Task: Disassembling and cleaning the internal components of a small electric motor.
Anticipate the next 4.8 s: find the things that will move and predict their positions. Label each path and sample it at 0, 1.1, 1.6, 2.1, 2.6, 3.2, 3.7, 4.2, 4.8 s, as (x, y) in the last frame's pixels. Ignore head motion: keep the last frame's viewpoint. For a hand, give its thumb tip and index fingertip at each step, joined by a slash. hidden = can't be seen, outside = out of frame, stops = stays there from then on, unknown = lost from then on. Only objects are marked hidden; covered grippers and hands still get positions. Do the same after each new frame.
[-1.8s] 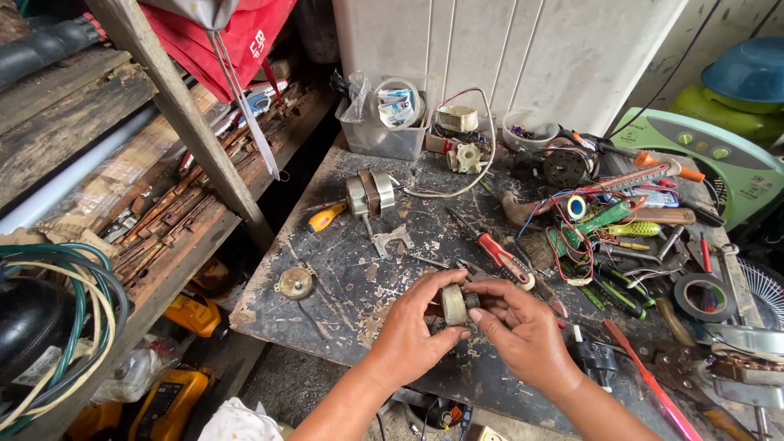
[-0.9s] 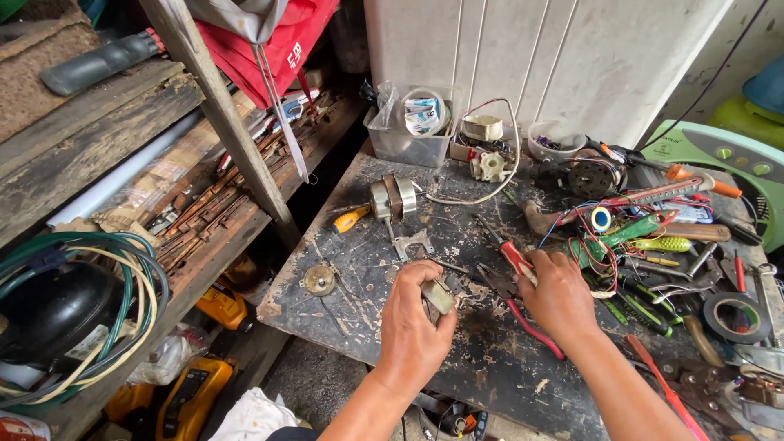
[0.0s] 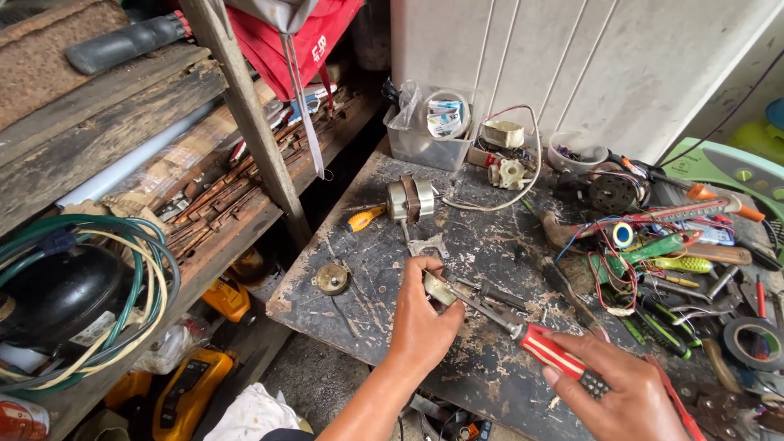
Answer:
small round metal motor with blue wires: (439, 289) (448, 300) (440, 293) (437, 295) (435, 302) (441, 297) (446, 296) (449, 306) (455, 317)
red and white handled screwdriver: (546, 350) (563, 328) (550, 293) (553, 304) stops
thin black handled screwdriver: (492, 293) (492, 293) (492, 293) (492, 277) (529, 281) (484, 314) (484, 326) (501, 333) hidden
left hand: (460, 308)/(443, 270) (467, 312)/(442, 282) (450, 311)/(435, 278) (454, 310)/(436, 285) (427, 290)/(446, 277) (432, 284)/(442, 269) (466, 300)/(460, 280) (464, 321)/(467, 296) (482, 322)/(476, 307)
right hand: (552, 374)/(546, 334) (563, 348)/(571, 321) (555, 314)/(560, 294) (481, 291)/(480, 281) (525, 309)/(513, 290) (478, 341)/(468, 316) (474, 345)/(469, 318) (491, 353)/(484, 326) (487, 363)/(480, 332)

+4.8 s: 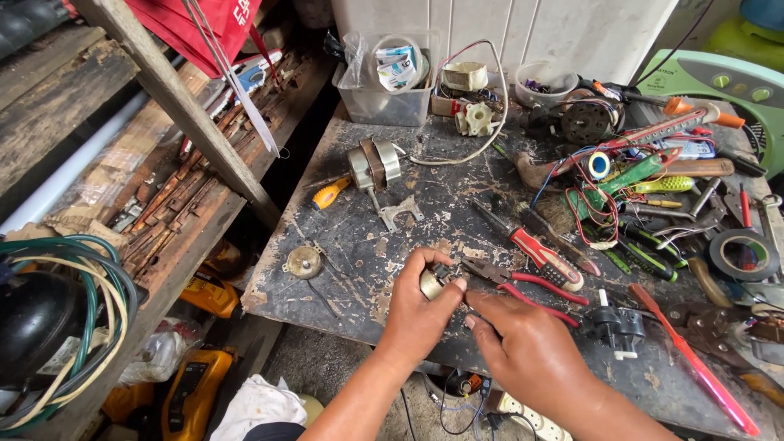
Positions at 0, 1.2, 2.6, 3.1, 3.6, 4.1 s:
small round metal motor with blue wires: (434, 282) (445, 272) (443, 289) (440, 274) (438, 288) (460, 293)
left hand: (462, 283)/(454, 269) (453, 302)/(448, 225) (441, 252)/(447, 291) (414, 265)/(439, 287) (437, 309)/(437, 266) (451, 293)/(454, 291)
right hand: (473, 323)/(463, 292) (456, 262)/(459, 283) (454, 289)/(466, 278) (456, 261)/(453, 284) (454, 273)/(459, 306) (467, 309)/(448, 301)

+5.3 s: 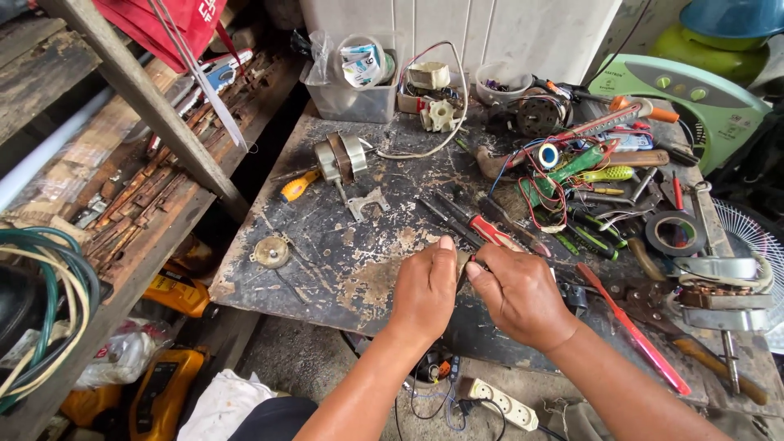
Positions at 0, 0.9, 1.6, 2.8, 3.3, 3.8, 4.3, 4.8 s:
small round metal motor with blue wires: (462, 269) (457, 269) (479, 281) (495, 284) (467, 306) (449, 276) (430, 264) (442, 287)
left hand: (440, 244)/(458, 287) (439, 264)/(445, 271) (473, 281)/(482, 257) (479, 265)/(489, 268) (465, 315)/(464, 286) (440, 270)/(442, 270) (421, 257)/(429, 278) (436, 285)/(443, 273)
right hand: (473, 268)/(479, 275) (465, 290)/(464, 265) (492, 278)/(481, 300) (502, 305)/(499, 289) (472, 327)/(461, 341) (458, 297)/(450, 272) (445, 288)/(450, 276) (455, 289)/(440, 310)

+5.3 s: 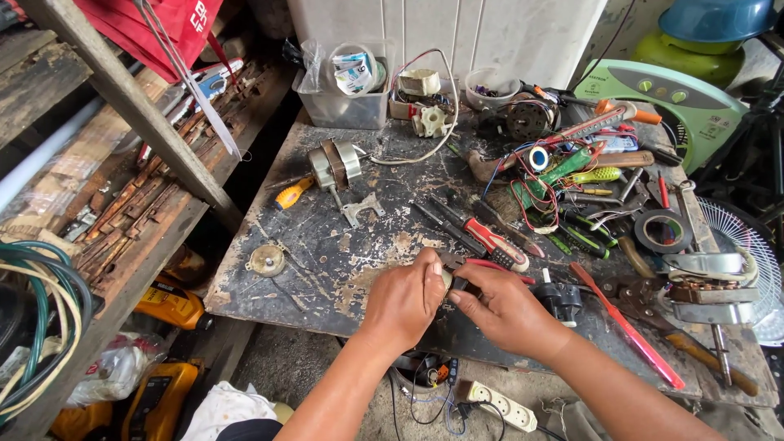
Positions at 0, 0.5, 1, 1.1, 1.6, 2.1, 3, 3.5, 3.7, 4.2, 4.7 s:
small round metal motor with blue wires: (446, 281) (434, 278) (435, 281) (435, 281) (426, 272) (420, 269) (425, 281) (435, 297) (435, 294) (427, 294) (435, 272)
left hand: (432, 267)/(436, 278) (416, 260)/(423, 277) (437, 269)/(427, 277) (436, 272)/(427, 274) (405, 253)/(424, 260) (391, 243)/(428, 265) (401, 249)/(436, 282) (423, 262)/(428, 268) (421, 259)/(426, 267) (414, 260)/(412, 307) (310, 239)/(299, 232)
right hand: (454, 286)/(448, 278) (444, 292)/(448, 281) (454, 290)/(449, 270) (451, 289)/(443, 265) (456, 279)/(450, 263) (452, 287)/(446, 275) (452, 281)/(445, 266) (446, 298)/(443, 281) (448, 301)/(445, 287) (450, 299)/(441, 288) (451, 276)/(456, 263)

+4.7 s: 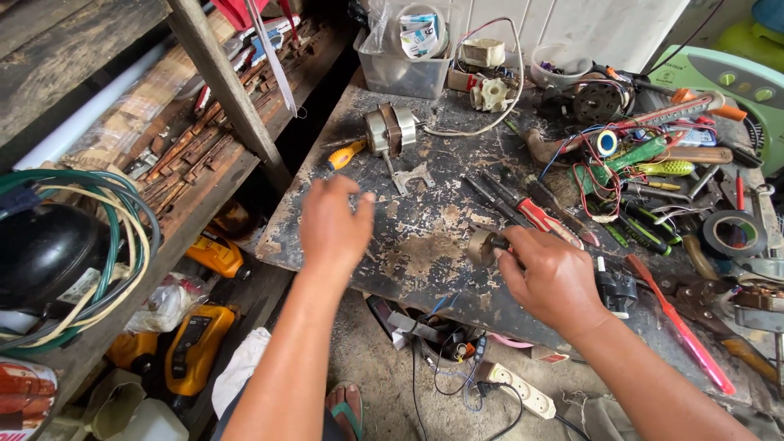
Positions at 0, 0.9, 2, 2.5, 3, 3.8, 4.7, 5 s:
small round brass-toned motor with short shaft: (325, 211) (333, 201) hidden hidden hidden (439, 210) (459, 192) (463, 193)
left hand: (366, 201)/(355, 193) (339, 190)/(341, 179) (357, 212)/(352, 214) (496, 225)/(497, 237) (420, 197)/(439, 189) (448, 188)/(432, 190) (416, 193)/(413, 181) (416, 193)/(413, 184)
right hand: (501, 254)/(508, 242) (484, 258)/(487, 227) (506, 274)/(499, 232) unknown

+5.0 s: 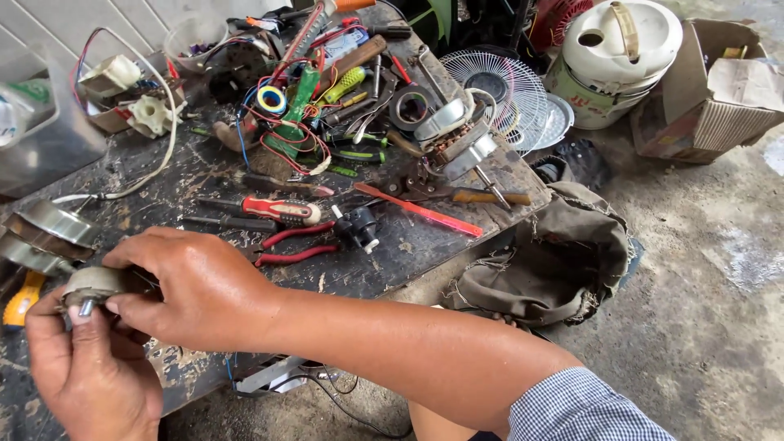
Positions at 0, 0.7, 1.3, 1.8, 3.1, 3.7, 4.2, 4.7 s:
small round brass-toned motor with short shaft: (93, 288) (101, 296) (127, 293) (130, 292) (156, 270) (226, 240) (157, 306) (98, 363)
left hand: (82, 306)/(77, 296) (82, 311)/(59, 292) (108, 310)/(79, 287) (112, 311)/(89, 278) (82, 316)/(104, 276) (140, 343)/(138, 315) (217, 254)/(183, 243) unknown
right hand: (121, 303)/(107, 270) (140, 311)/(101, 275) (165, 310)/(137, 279) (169, 307)/(128, 277) (187, 280)/(163, 256) (242, 252)/(228, 214) unknown

